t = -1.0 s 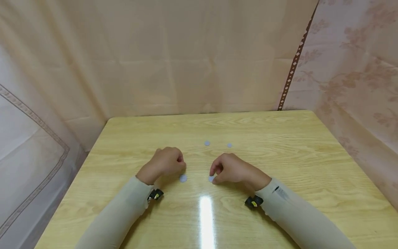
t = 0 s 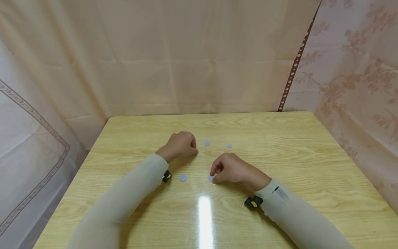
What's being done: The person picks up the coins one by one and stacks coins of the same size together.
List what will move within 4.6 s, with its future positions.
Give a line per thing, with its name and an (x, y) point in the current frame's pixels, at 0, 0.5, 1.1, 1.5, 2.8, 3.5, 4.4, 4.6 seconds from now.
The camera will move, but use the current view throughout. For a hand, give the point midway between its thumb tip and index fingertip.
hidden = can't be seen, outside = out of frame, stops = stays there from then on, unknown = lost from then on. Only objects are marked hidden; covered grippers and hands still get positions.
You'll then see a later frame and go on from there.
medium silver coin: (207, 144) (207, 144) (208, 144) (208, 143) (204, 141) (202, 145) (205, 162) (208, 167)
left hand: (196, 151) (203, 147) (208, 146) (208, 145) (203, 141) (201, 145) (205, 163) (207, 168)

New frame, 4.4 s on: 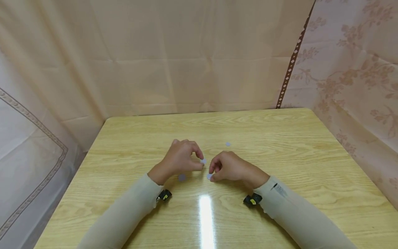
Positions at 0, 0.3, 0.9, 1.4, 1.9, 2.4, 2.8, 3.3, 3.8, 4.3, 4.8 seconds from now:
medium silver coin: (203, 162) (205, 167) (207, 174) stops
left hand: (203, 162) (205, 168) (206, 175) (209, 177) (209, 178) (209, 178) (209, 177) (210, 178) (210, 178) (209, 178) (206, 178)
right hand: (212, 177) (212, 177) (214, 175) (214, 175) (214, 176) (214, 176) (215, 176) (214, 177) (214, 177) (214, 176) (218, 165)

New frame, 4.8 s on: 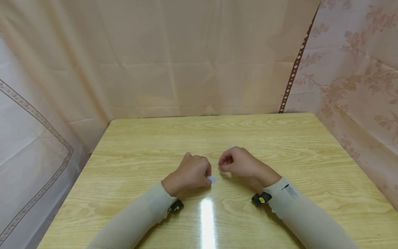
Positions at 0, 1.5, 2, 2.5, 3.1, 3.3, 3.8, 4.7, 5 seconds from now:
small silver coin: hidden (236, 164) (236, 164) (236, 164) (236, 165) (235, 165) (236, 166) (237, 172) (237, 173)
right hand: (221, 168) (238, 163) (237, 164) (238, 165) (238, 165) (238, 165) (238, 166) (239, 172) (239, 174)

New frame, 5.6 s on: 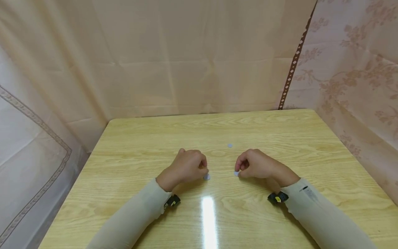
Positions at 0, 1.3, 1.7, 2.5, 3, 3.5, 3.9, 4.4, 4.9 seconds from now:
left hand: (207, 170) (213, 157) (218, 150) (228, 148) (230, 146) (229, 147) (228, 146) (228, 144) (225, 143)

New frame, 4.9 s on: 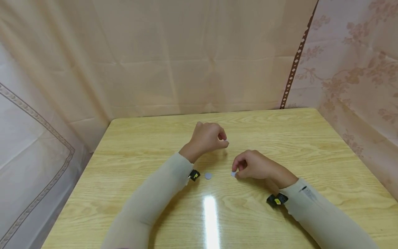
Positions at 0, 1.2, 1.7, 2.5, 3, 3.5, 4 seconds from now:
small silver coin: (226, 141) (230, 168) (233, 172) stops
left hand: (227, 142) (228, 170) (231, 174) stops

